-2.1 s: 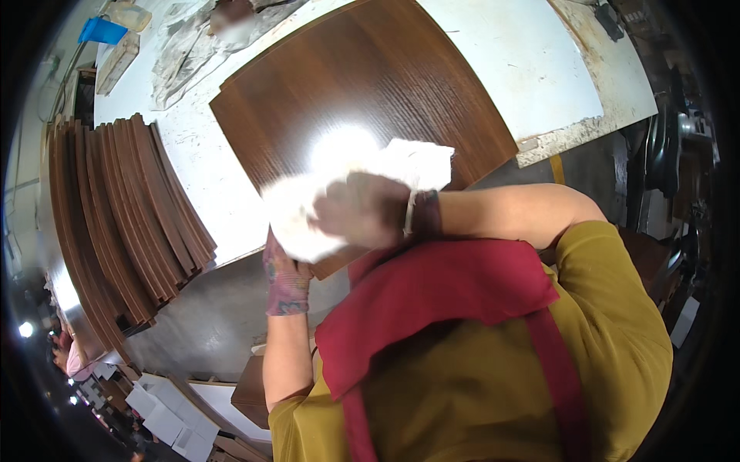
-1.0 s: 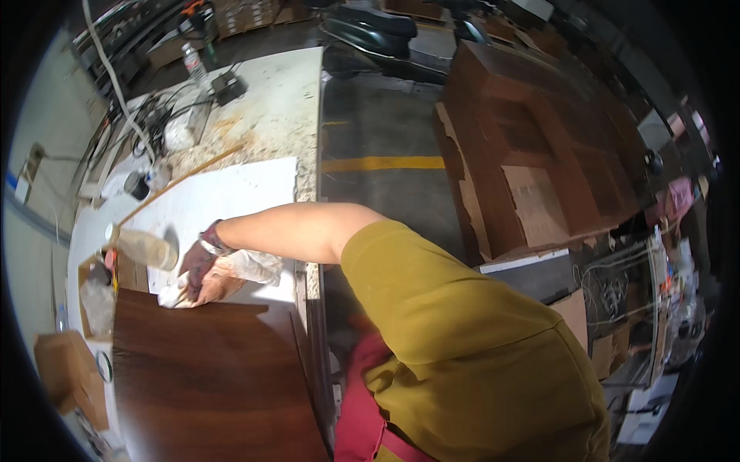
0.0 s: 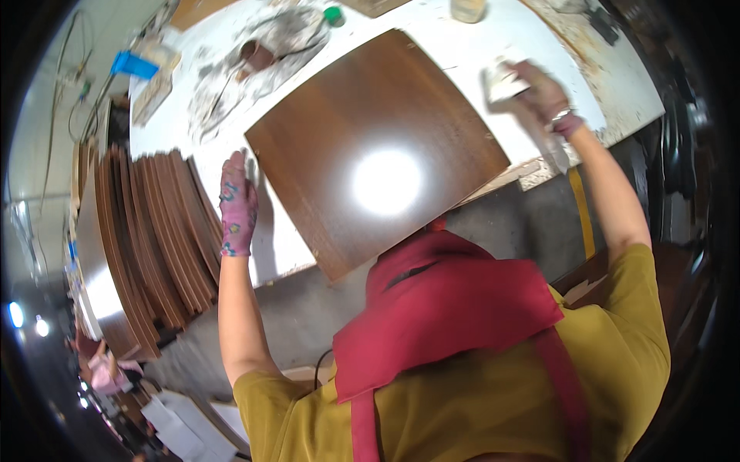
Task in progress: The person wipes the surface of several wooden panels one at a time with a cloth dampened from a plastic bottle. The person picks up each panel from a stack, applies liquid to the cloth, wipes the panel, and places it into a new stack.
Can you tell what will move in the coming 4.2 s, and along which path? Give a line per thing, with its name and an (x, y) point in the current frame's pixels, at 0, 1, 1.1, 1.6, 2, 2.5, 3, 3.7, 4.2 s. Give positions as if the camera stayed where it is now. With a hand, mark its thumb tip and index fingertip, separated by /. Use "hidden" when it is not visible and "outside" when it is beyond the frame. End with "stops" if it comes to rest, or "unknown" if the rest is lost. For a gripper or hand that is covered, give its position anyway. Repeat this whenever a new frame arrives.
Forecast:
stained white cloth: (518, 104) (331, 266) (344, 139) (557, 162) (517, 140) (332, 83) (435, 57) (409, 75) (384, 70)
left hand: (248, 180)/(244, 151) (275, 166)/(258, 158) (276, 167)/(257, 156) (264, 171)/(251, 161) (263, 163)/(249, 155) (275, 165)/(260, 153) (245, 250)/(253, 227) (342, 179)/(328, 150) (334, 186)/(317, 159)
right hand: (507, 92)/(501, 69) (344, 262)/(332, 262) (360, 161)/(345, 149) (539, 128)/(541, 111) (488, 100)/(488, 87) (345, 94)/(330, 81) (406, 19)/(408, 11) (354, 60)/(355, 49) (380, 62)/(373, 55)

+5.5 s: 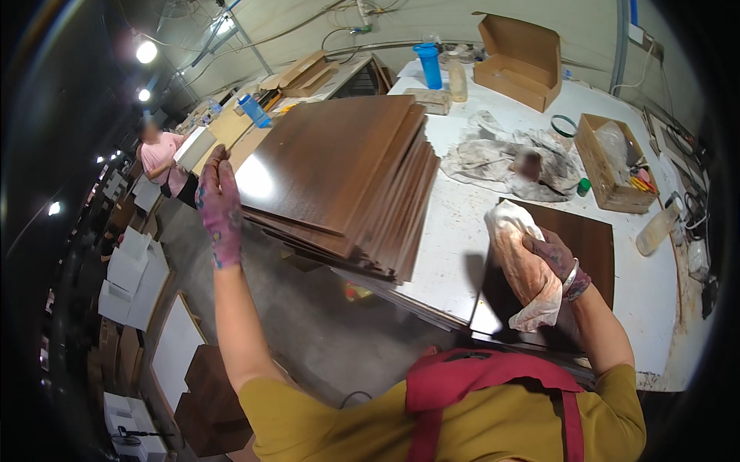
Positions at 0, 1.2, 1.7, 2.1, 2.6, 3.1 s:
stained white cloth: (523, 266) (518, 242) (653, 333) (529, 295) (566, 260) (607, 236)
brown wooden panel: (312, 162) (369, 157) (560, 284) (557, 286) (542, 286) (543, 288)
left hand: (231, 162)/(229, 150) (223, 207)/(230, 194) (477, 312)/(484, 305) (471, 335)/(481, 316) (480, 313)/(485, 307) (469, 329)/(483, 313)
right hand: (526, 238)/(515, 231) (500, 204)/(487, 184) (659, 301)/(662, 287) (503, 296)/(504, 282) (564, 287)/(568, 273) (604, 259)/(606, 245)

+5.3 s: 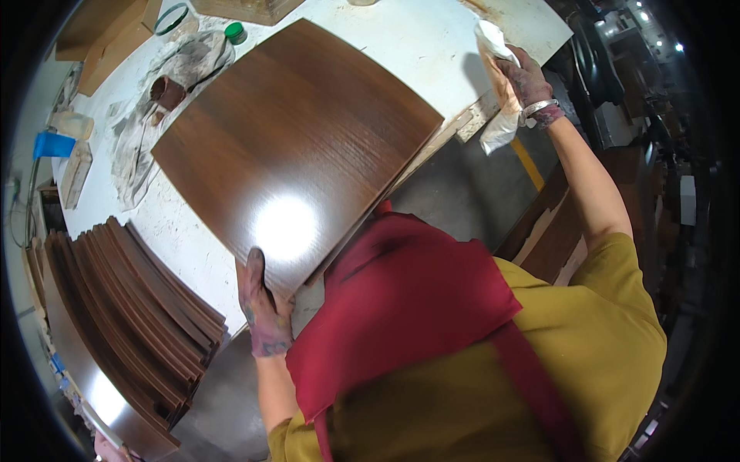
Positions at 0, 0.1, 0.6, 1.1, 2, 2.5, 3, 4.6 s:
stained white cloth: (499, 87) (472, 102) (303, 225) (418, 115) (351, 169) (384, 116) (297, 256) (245, 215)
left hand: (271, 267)/(258, 239) (245, 254)/(249, 237) (264, 161)/(247, 134) (266, 161)/(253, 132) (269, 159)/(258, 132) (203, 163)/(180, 153) (210, 164)/(203, 151) (346, 191)/(341, 173)
right hand: (495, 66)/(493, 52) (473, 75)/(467, 59) (328, 234)/(318, 223) (420, 139)/(409, 120) (358, 197)/(349, 187) (381, 114)/(377, 96) (326, 258)/(316, 259) (277, 203)/(262, 207)

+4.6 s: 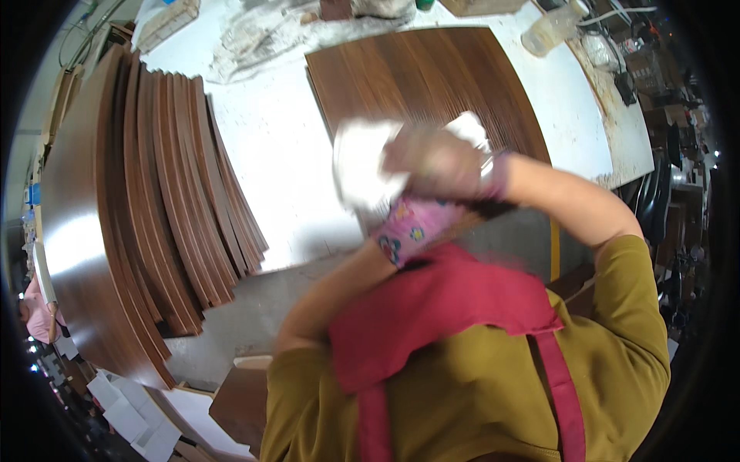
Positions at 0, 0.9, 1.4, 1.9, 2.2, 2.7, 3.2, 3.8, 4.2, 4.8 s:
stained white cloth: (376, 159) (453, 74) (524, 99) (559, 111) (620, 134) (573, 167) (470, 193) (443, 217) (578, 182) (372, 81)
brown wooden panel: (422, 104) (422, 104) (411, 138) (428, 98) (383, 26) (441, 145) (437, 131) stops
left hand: (466, 197)/(468, 181) (461, 203)/(462, 168) (300, 63)/(291, 63) outside (177, 72)/(169, 26) (374, 249)/(400, 224) (380, 124)/(378, 97) (370, 127)/(376, 97) (474, 169)/(477, 138) (479, 185)/(491, 166)
right hand: (415, 170)/(398, 164) (458, 74)/(454, 66) (500, 65)/(502, 59) (532, 40)/(528, 37) (628, 70)/(622, 52) (578, 151)/(579, 130) (483, 216)/(476, 200) (471, 229)/(462, 216) (580, 173)/(584, 153) (381, 109)/(376, 100)

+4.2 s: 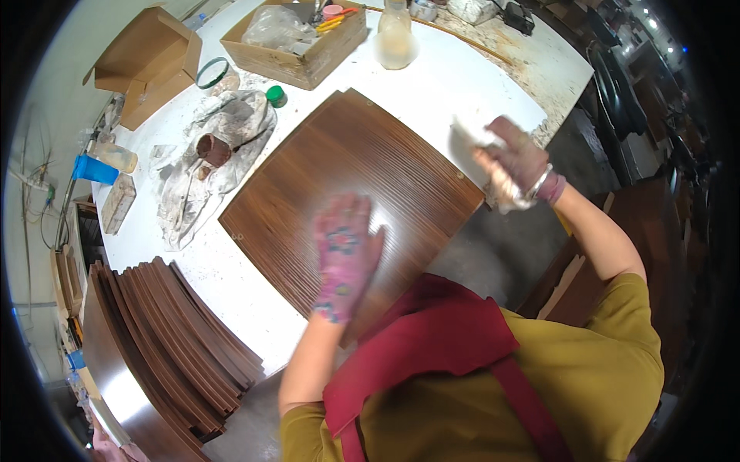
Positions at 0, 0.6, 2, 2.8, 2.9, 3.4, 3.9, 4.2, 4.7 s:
stained white cloth: (491, 167) (258, 214) (223, 369) (252, 360) (317, 291) (490, 175) (277, 255) (333, 111) (401, 85)
brown wooden panel: (116, 375) (116, 375) (127, 384) (131, 389) (145, 339) (343, 244) (339, 229) stops
left hand: (376, 232)/(363, 204) (394, 238)/(396, 214) (147, 446)/(136, 439) (168, 454)/(159, 446) outside/(167, 450) (297, 360)/(293, 342) (304, 332)/(297, 320) (309, 325)/(300, 311) (317, 343)/(301, 324)
right hand: (488, 159)/(481, 134) (276, 232)/(268, 227) (181, 351)/(176, 340) (194, 383)/(191, 358) (251, 323)/(235, 289) (467, 160)/(456, 139) (293, 260)/(281, 251) (328, 113)/(327, 114) (379, 62)/(385, 51)

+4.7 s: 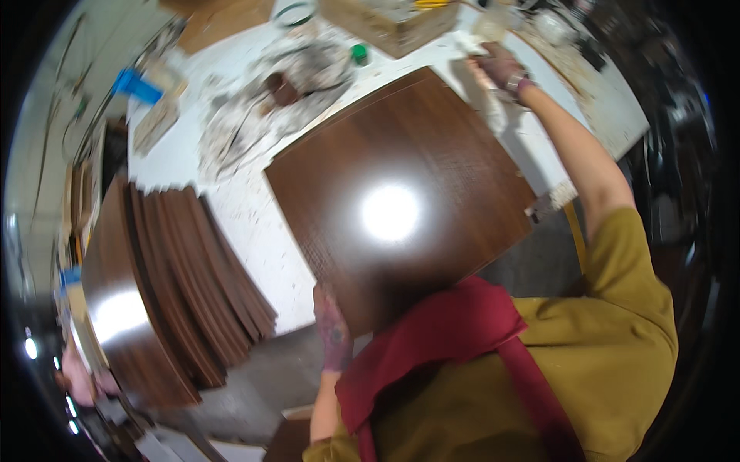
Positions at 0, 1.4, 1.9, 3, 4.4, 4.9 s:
stained white cloth: (486, 83) (533, 157) (325, 187) (469, 91) (534, 112) (423, 146)
brown wooden panel: (393, 202) (401, 194) (398, 189) (397, 187) (410, 189) (410, 189)
left hand: (342, 309)/(329, 287) (284, 194)/(297, 196) (283, 199)/(289, 211) (291, 203)/(292, 219) (327, 296)/(333, 264) (376, 115)/(364, 101)
right hand: (472, 56)/(478, 47) (526, 125)/(525, 112) (336, 196)/(329, 188) (454, 71)/(457, 63) (536, 107)/(531, 88) (436, 160)/(432, 156)

